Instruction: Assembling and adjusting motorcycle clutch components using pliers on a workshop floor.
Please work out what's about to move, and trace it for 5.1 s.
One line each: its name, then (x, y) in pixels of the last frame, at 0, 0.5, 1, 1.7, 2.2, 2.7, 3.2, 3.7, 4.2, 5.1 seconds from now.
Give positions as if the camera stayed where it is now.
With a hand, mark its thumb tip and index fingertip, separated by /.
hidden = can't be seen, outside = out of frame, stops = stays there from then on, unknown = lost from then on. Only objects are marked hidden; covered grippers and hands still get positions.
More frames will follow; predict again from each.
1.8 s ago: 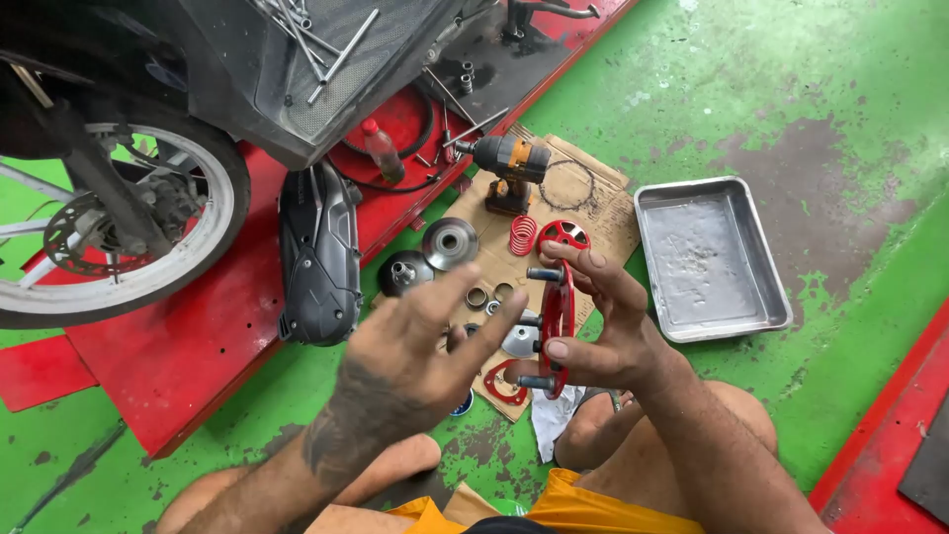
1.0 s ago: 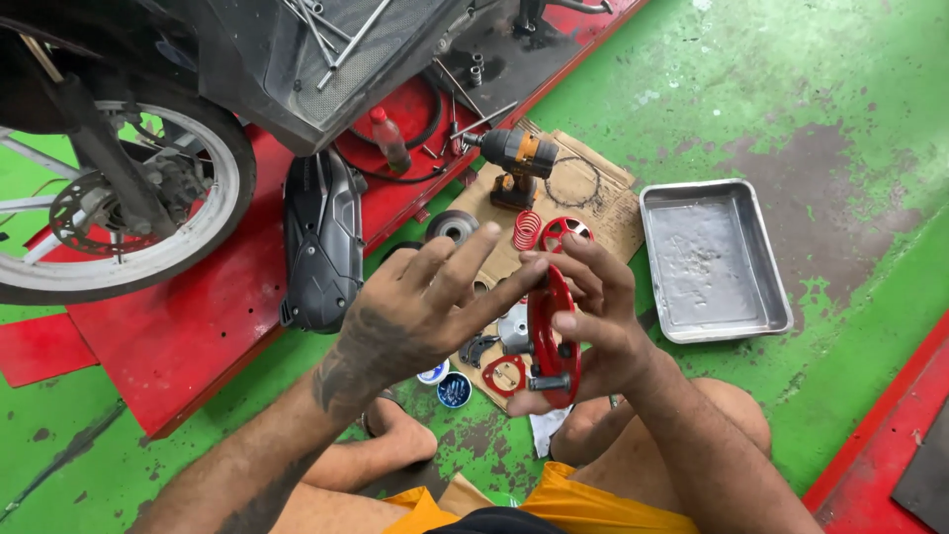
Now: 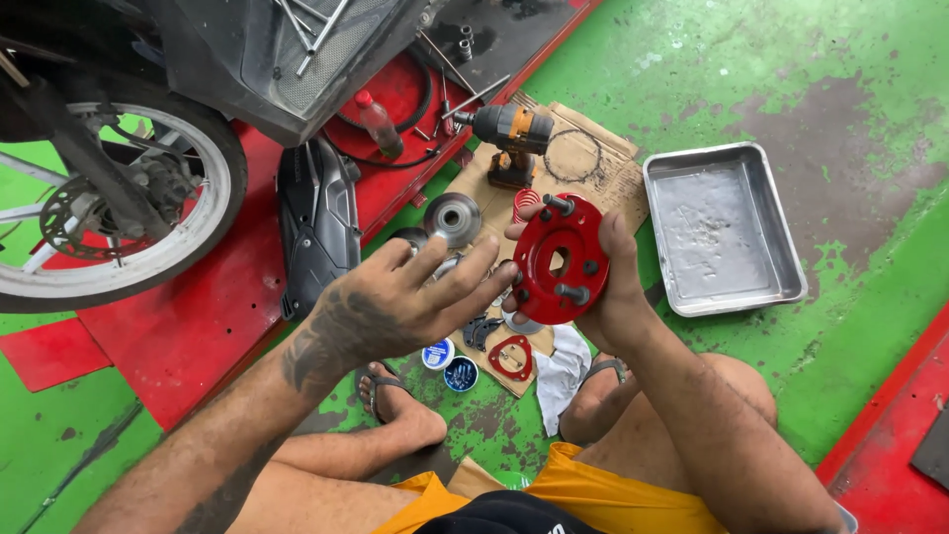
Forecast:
red clutch backing plate: (559, 260) (559, 250) (562, 251) (624, 225) (650, 236) (617, 238) (580, 236) (591, 208) (623, 198) (678, 233)
white rag: (562, 377) (562, 377) (562, 377) (562, 377) (551, 419) (533, 456) (527, 453) (522, 421) stops
black clutch shoe: (473, 331) (473, 331) (473, 331) (473, 331) (473, 331) (473, 331) (473, 331) (459, 315) (465, 311) (603, 294)
left hand: (477, 281)/(512, 263) (464, 274)/(501, 267) (530, 259)/(580, 253) (489, 285)/(510, 262) (565, 417)/(559, 413) (514, 462)/(513, 460) (526, 444)/(522, 453) (492, 348)/(483, 322) (471, 322)/(467, 299) (588, 315)/(593, 270)
right hand: (613, 213)/(517, 224) (618, 192)/(519, 222) (602, 190)/(522, 237) (684, 207)/(594, 196) (623, 205)/(628, 187) (609, 237)/(615, 201) (601, 233)/(563, 209) (617, 184)/(580, 174) (711, 177)/(605, 137) (737, 253)/(701, 153)

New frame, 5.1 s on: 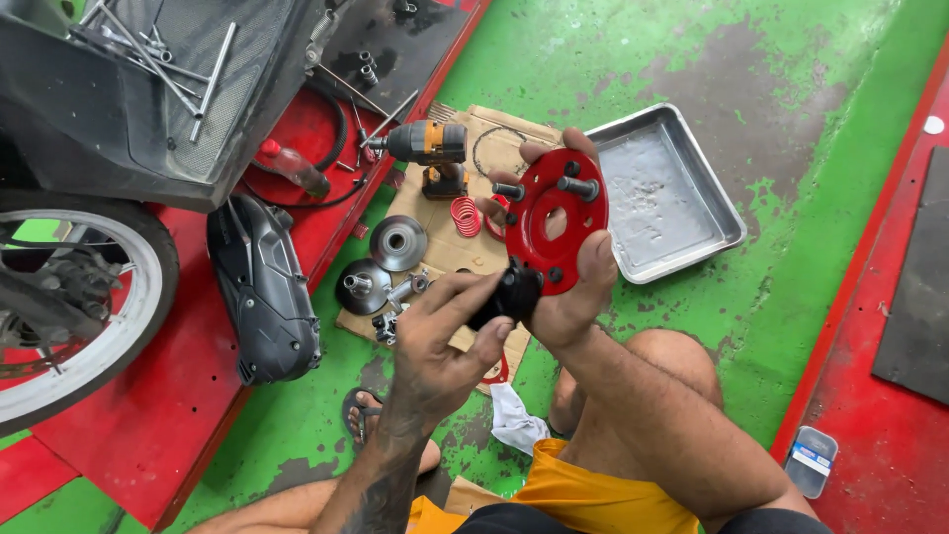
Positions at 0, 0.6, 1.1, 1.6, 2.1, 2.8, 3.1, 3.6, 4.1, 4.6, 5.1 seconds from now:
red clutch backing plate: (556, 223) (486, 241) (484, 303) (500, 236) (502, 194) (524, 216) (520, 229) (517, 213) (487, 233) (460, 267) (455, 205)
black clutch shoe: (504, 297) (484, 310) (471, 365) (487, 234) (442, 118) (564, 216) (565, 235) (555, 224) (507, 197) (392, 214) (377, 146)
black clutch shoe: hidden hidden hidden hidden (440, 338) (457, 349) (484, 307) (493, 294) (488, 280) (491, 272) (498, 202)
left hand: (503, 317)/(498, 273) (544, 334)/(488, 262) (504, 415)/(387, 242) (420, 288)/(413, 268) (454, 349)/(440, 330) (474, 364)/(437, 343) (504, 314)/(489, 304) (510, 297)/(495, 286) (514, 294)/(488, 258) (528, 351)/(475, 173) (440, 298)/(433, 291)
right hand: (603, 232)/(563, 139) (523, 235)/(468, 175) (509, 298)/(466, 181) (569, 239)/(499, 163) (605, 175)/(498, 152) (605, 183)/(497, 153) (613, 208)/(484, 147) (570, 209)/(502, 149) (534, 242)/(487, 164) (483, 320)/(464, 238) (523, 201)/(469, 161)

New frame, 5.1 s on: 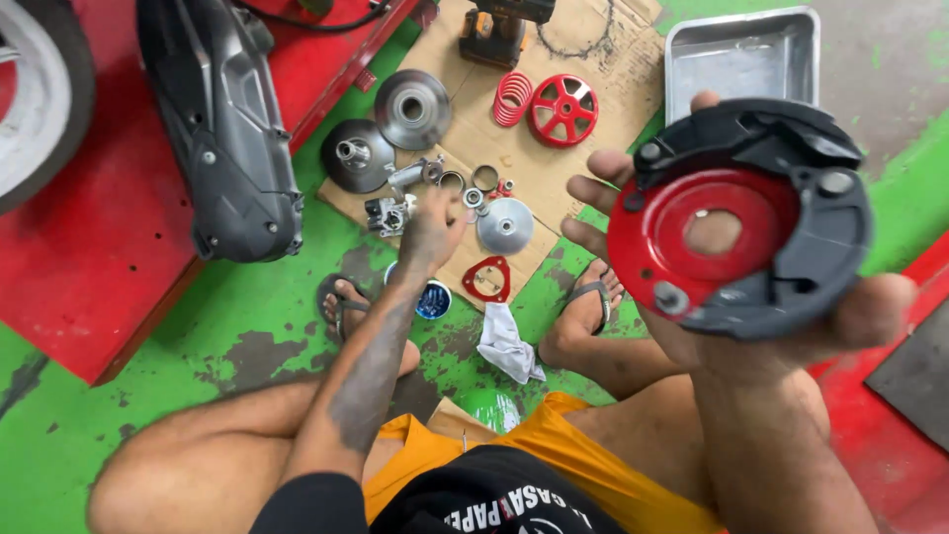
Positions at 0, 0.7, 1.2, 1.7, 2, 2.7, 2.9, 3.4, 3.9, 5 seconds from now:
red clutch backing plate: (715, 233) (782, 224) (894, 344) (726, 283) (656, 339) (559, 347) (485, 282) (555, 179) (555, 168) (555, 168)
black clutch shoe: (737, 133) (799, 114) (940, 238) (712, 220) hidden hidden hidden hidden hidden hidden
black clutch shoe: (811, 261) (871, 257) outside (816, 292) hidden hidden hidden hidden hidden hidden
black clutch shoe: hidden (476, 248) (618, 306) (657, 351) hidden hidden hidden hidden hidden hidden
left hand: (472, 211)/(463, 199) (507, 265)/(476, 237) (647, 336)/(622, 290) (655, 396)/(674, 314) (640, 394)/(767, 368) (584, 417)/(549, 259) (514, 316)/(484, 231) (566, 210)/(565, 164) (480, 238)/(465, 245) outside
right hand: (902, 302)/(713, 117) outside/(798, 82) outside (897, 220)/(694, 166) (806, 280)/(626, 183) (685, 493)/(633, 221) outside/(939, 205) (629, 227)/(628, 211) (555, 229)/(555, 217) (531, 196)/(527, 187)

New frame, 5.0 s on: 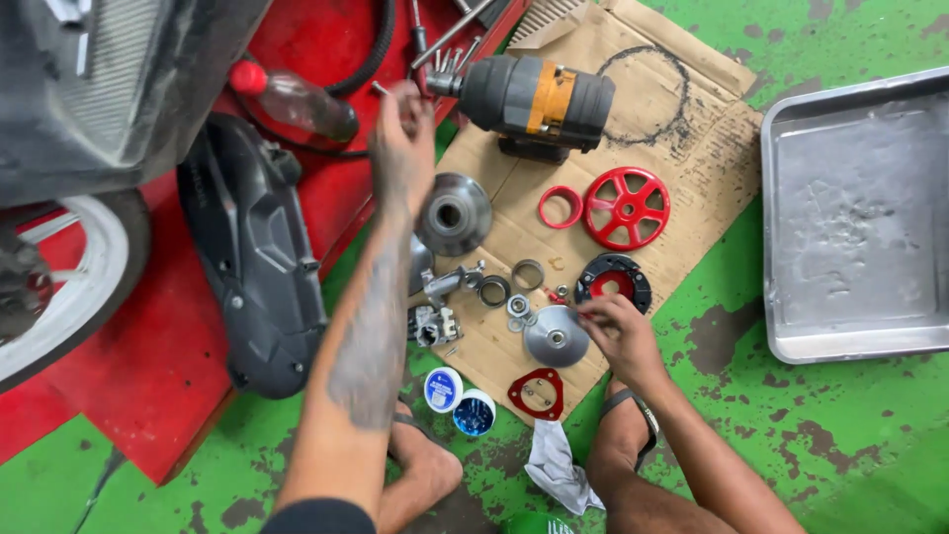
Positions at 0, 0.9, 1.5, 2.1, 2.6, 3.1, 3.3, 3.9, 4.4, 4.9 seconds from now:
red and black screwdriver: (418, 67) (405, 339) (551, 302) (565, 309) (568, 301) (567, 230) (546, 220) (528, 311) (556, 287) hidden
large red coil spring: (559, 206) (559, 206) (559, 206) (559, 206) (559, 206) (559, 206) (540, 203) (496, 183) stops
small red clutch spring: hidden hidden (598, 288) (610, 311) (594, 322) (596, 284) (599, 284) (592, 283) hidden hidden
left hand: (421, 108)/(421, 92) (409, 353)/(416, 333) (537, 319)/(534, 304) (592, 324)/(591, 317) (582, 324)/(577, 338) (563, 239)/(553, 190) (530, 235)/(520, 221) (529, 324)/(517, 311) (547, 295)/(547, 288) (577, 263)/(571, 261)
right hand: (580, 323)/(576, 312) (591, 297)/(594, 288) (590, 295)/(594, 285) (604, 316)/(608, 292) (590, 332)/(592, 321) (593, 292)/(597, 281) (593, 293)/(595, 284) (591, 289)/(592, 291) (593, 321)/(582, 277) (587, 317)/(589, 277)

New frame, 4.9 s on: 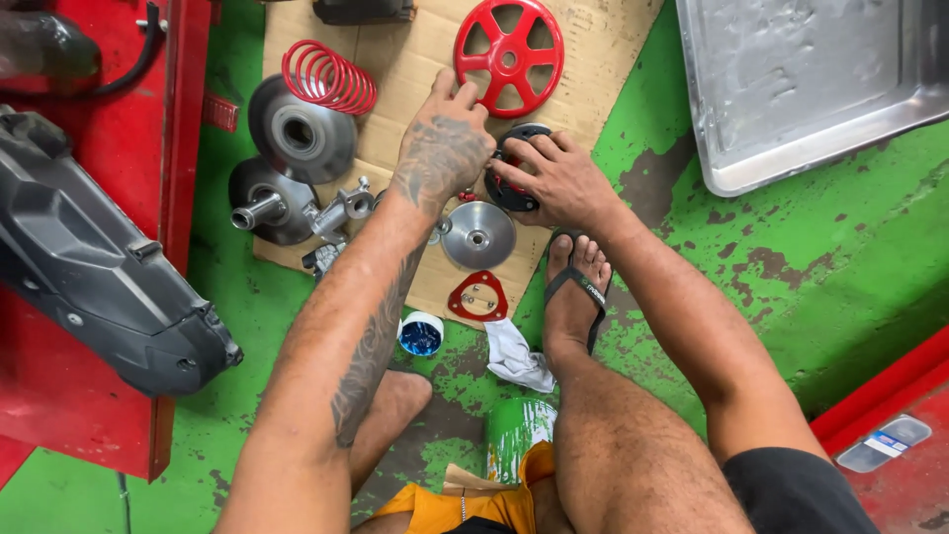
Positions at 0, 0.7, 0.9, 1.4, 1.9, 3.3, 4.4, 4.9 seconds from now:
red and black screwdriver: hidden hidden hidden hidden hidden (444, 221) (476, 157) (458, 206)
small red clutch spring: (469, 199) (469, 199) (469, 199) (469, 199) hidden (480, 232) hidden (512, 153)
left hand: (474, 152)/(469, 151) (491, 151)/(462, 148) (493, 188)/(483, 192) (466, 235)/(478, 232) (512, 193)/(514, 173) (483, 233)/(480, 220) (496, 169)/(482, 178) (452, 225)/(450, 215)
right hand: (504, 212)/(492, 165) (497, 204)/(493, 173) (496, 206)/(493, 175) (490, 202)/(487, 172) (505, 205)/(517, 119) (485, 254)/(484, 209) (521, 169)/(515, 162) (515, 158)/(517, 163)

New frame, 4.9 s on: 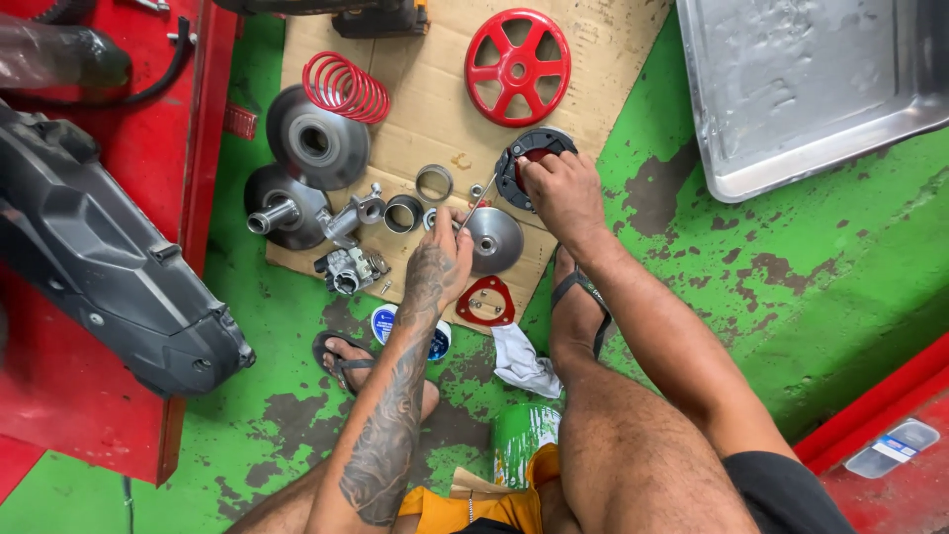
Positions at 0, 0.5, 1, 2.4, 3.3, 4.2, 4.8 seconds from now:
red and black screwdriver: (470, 212) (483, 194) hidden (458, 203) (428, 191) (459, 206) (508, 131)
small red clutch spring: (522, 162) (536, 185) hidden hidden hidden (527, 187) (571, 159)
small red clutch spring: (481, 202) (481, 202) (481, 202) (500, 209) (467, 190) (492, 217) (564, 168)
left hand: (464, 231)/(461, 222) (478, 205)/(484, 196) (497, 165)/(483, 159) (489, 209)/(475, 184) (458, 181)/(461, 174) (488, 225)/(485, 225) (526, 145)/(506, 140)
right hand: (525, 167)/(527, 171) (520, 185)/(518, 170) (512, 208)/(510, 169) (510, 207)/(534, 130) (520, 217)/(531, 132) (504, 234)/(509, 196) (567, 185)/(561, 163)

